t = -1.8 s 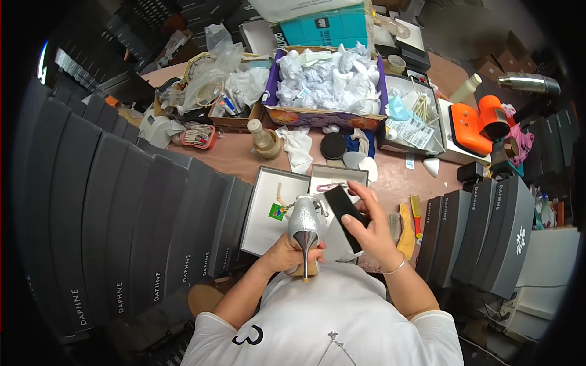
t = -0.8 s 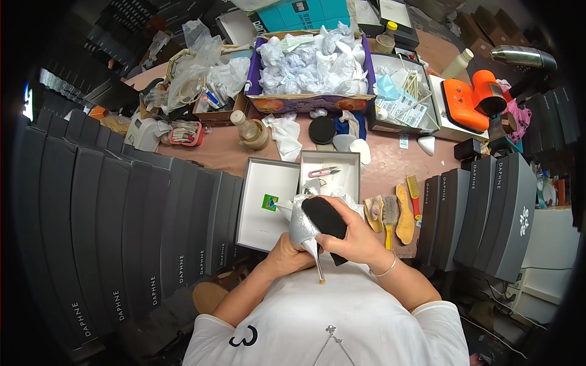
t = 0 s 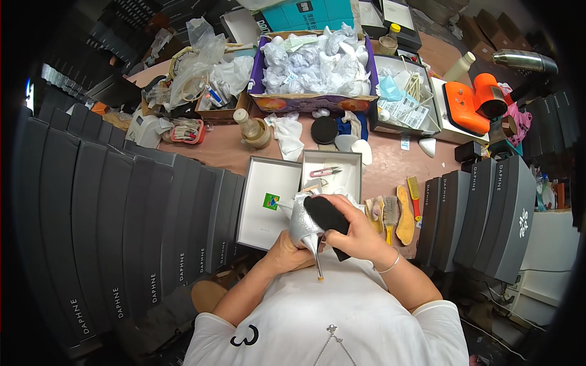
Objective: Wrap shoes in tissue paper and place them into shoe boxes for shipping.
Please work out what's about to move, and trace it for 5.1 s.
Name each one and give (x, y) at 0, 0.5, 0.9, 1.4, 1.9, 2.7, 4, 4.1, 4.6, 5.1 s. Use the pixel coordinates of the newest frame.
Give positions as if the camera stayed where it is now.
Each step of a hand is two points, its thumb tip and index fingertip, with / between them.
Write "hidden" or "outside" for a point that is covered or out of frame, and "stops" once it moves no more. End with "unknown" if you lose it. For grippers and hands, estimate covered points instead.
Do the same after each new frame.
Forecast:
silver high-heeled shoe: (305, 226) (306, 206) (291, 212) (280, 200) (289, 210) (265, 200) (266, 183) stops
silver high-heeled shoe: hidden hidden hidden (312, 191) (312, 191) (312, 191) (302, 184) (303, 183) (291, 181) (301, 191)
black sponge brush: (328, 219) (304, 223) (326, 165) (288, 228) (374, 186) (382, 182) stops
white tissue shoe bag: (349, 200) (349, 200) (349, 200) (349, 200) (349, 200) (312, 223) (362, 172) (367, 161) (340, 141) (319, 206)
left hand: (320, 247)/(321, 239) (310, 238)/(312, 234) (301, 228)/(303, 224) (259, 184)/(290, 180) (251, 172)/(285, 170) (270, 191)/(268, 197) (304, 183)/(313, 180) (305, 186)/(314, 181) (278, 186)/(297, 179) (286, 199)/(300, 197)
right hand: (328, 229)/(321, 194) (329, 224)/(314, 215) (333, 189)/(316, 178) (303, 247)/(289, 233) (377, 189)/(376, 173) (324, 255)/(327, 248) (354, 228)/(354, 212) (368, 202)/(375, 173) (347, 178)/(344, 170) (301, 231)/(294, 225)

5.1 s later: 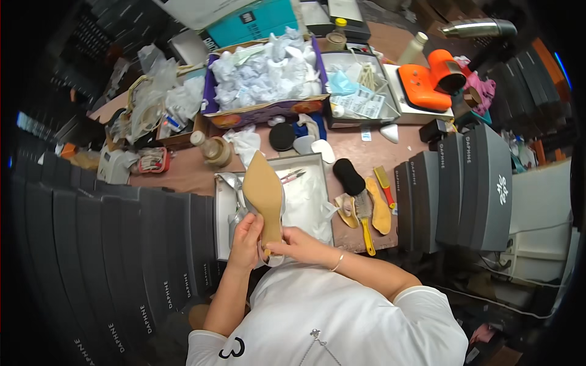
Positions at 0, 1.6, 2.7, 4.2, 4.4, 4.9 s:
silver high-heeled shoe: (265, 203) (263, 257) (233, 239) (208, 235) (212, 239) (266, 249)
beige wiping cloth: (346, 210) (265, 243) (237, 154) (205, 144) (239, 166) (272, 228)
left hand: (251, 214)/(265, 209) (265, 223)/(283, 213) (234, 222)/(249, 209) (225, 228)/(245, 214) (231, 225)/(247, 211) (267, 222)/(282, 210)
right hand: (272, 242)/(265, 237) (270, 262)/(279, 256) (238, 162)/(230, 151) (214, 148)/(201, 135) (237, 172)/(238, 162) (273, 264)/(278, 258)

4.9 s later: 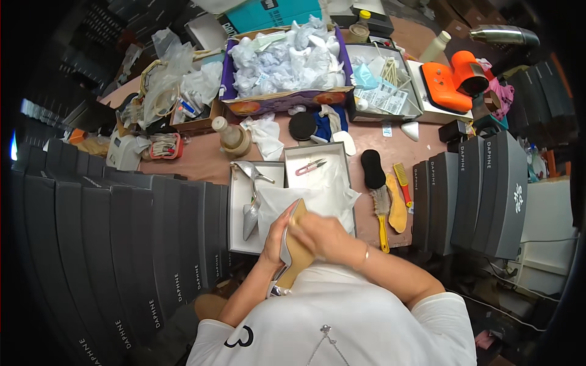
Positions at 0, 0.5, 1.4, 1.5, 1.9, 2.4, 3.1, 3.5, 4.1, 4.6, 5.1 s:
silver high-heeled shoe: (252, 197) (252, 197) (252, 197) (252, 197) (253, 198) (261, 197) (302, 232) (288, 231) (287, 242) stops
silver high-heeled shoe: (293, 247) (288, 254) (283, 238) (286, 241) (326, 193) stops
beige wiping cloth: (293, 222) (283, 212) (266, 247) (292, 185) (334, 187) (318, 204) (315, 169) (317, 155) (285, 245) (265, 246) (281, 245)
left hand: (286, 215)/(301, 202) (277, 216)/(297, 209) (275, 208)/(295, 205) (276, 202)/(296, 196) (258, 186)/(249, 184) (254, 198)/(241, 177) (281, 219)/(278, 185) (286, 204)/(307, 198) (280, 216)/(299, 209) (272, 217)/(291, 212) (276, 220)/(298, 211)
right hand: (292, 259)/(297, 253) (280, 229)/(288, 223) (279, 226)/(283, 218) (294, 194)/(300, 189) (327, 184)/(327, 186) (318, 183)/(306, 184) (314, 154)/(306, 163) (323, 144)/(314, 146) (290, 240)/(298, 236) (270, 245)/(279, 239) (284, 246)/(295, 242)

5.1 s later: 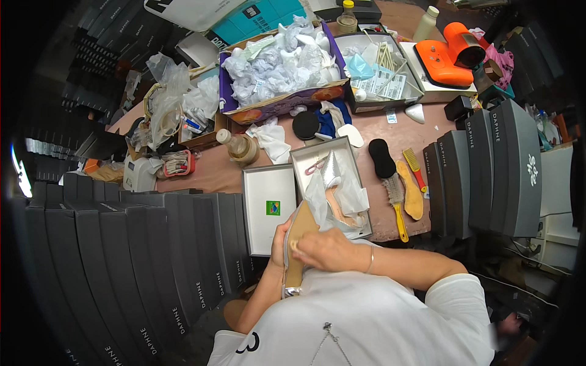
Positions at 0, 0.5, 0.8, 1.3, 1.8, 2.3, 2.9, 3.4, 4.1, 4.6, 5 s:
silver high-heeled shoe: (298, 242) (295, 247) (293, 240) (292, 239) (292, 247) (288, 247) (291, 248) (289, 242) (273, 215) stops
silver high-heeled shoe: (335, 189) (335, 189) (335, 189) (335, 189) (335, 189) (335, 189) (335, 189) (335, 189) (334, 193) (322, 187) (333, 197)
beige wiping cloth: (294, 245) (296, 250) (278, 252) (271, 249) (322, 176) (301, 239) (290, 217) (314, 155) (340, 150) (352, 108) (357, 132)
left hand: (288, 221)/(309, 210) (286, 221)/(309, 212) (279, 220)/(301, 213) (275, 219)/(300, 213) (274, 222)/(301, 213) (273, 221)/(296, 210) (274, 220)/(301, 214) (268, 214)/(294, 206) (333, 215)/(326, 208) (319, 197)/(325, 198) (336, 222)/(341, 216)
right hand: (298, 246)/(308, 241) (304, 252)/(312, 246) (286, 239)/(292, 232) (278, 240)/(280, 232) (316, 183)/(320, 181) (298, 247)/(304, 239) (292, 244)/(300, 239) (313, 168)/(317, 157) (344, 175)/(342, 164) (367, 182)/(380, 182) (350, 244)/(346, 205)

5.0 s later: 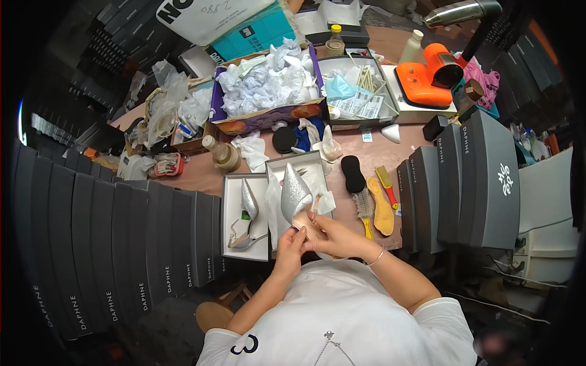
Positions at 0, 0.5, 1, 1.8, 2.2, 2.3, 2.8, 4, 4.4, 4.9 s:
silver high-heeled shoe: (299, 203) (380, 233) (371, 226) (325, 282) (322, 300) (323, 308) hidden hidden hidden hidden
white tissue shoe bag: (309, 201) (306, 217) (301, 203) (281, 275) (261, 289) (260, 294) (263, 305) (326, 224) (311, 214) (302, 193)
left hand: (302, 229)/(308, 224) (316, 187)/(314, 181) (304, 174)/(306, 170) (286, 259)/(290, 253) (295, 284)/(302, 277) (296, 304)/(305, 301) (310, 336)/(320, 339) (301, 226)/(322, 223) (304, 223)/(320, 217) (295, 199)/(309, 196)
right hand: (311, 248)/(311, 213) (368, 256)/(381, 223) (393, 276)/(368, 231) (329, 278)/(318, 263) (330, 306)/(310, 283) (324, 290)/(310, 275) (299, 282)/(295, 267) (320, 243)/(314, 224) (351, 273)/(349, 248) (391, 262)/(395, 247)

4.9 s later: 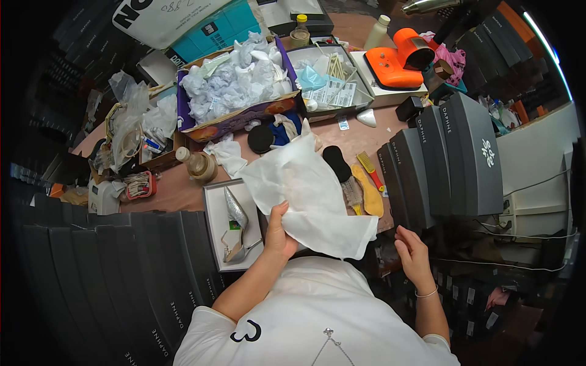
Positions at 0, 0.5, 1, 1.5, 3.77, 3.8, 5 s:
white tissue shoe bag: (307, 197) (369, 230) (368, 223) (388, 229) hidden hidden (277, 232)
white tissue shoe bag: hidden (297, 212) (297, 212) (308, 194) (307, 219) (305, 224) (243, 285)
left hand: (289, 202)/(300, 195) (289, 195)/(288, 182) (270, 192)/(283, 171) (286, 193)/(288, 185) (275, 247)/(284, 237) (269, 252)/(276, 239) (245, 317)/(246, 307)
right hand: (394, 245)/(393, 230) (377, 229)/(373, 217) (372, 225)/(371, 212) (388, 244)/(381, 227) (318, 253)/(308, 240) (315, 252)/(306, 240) (256, 321)/(260, 314)

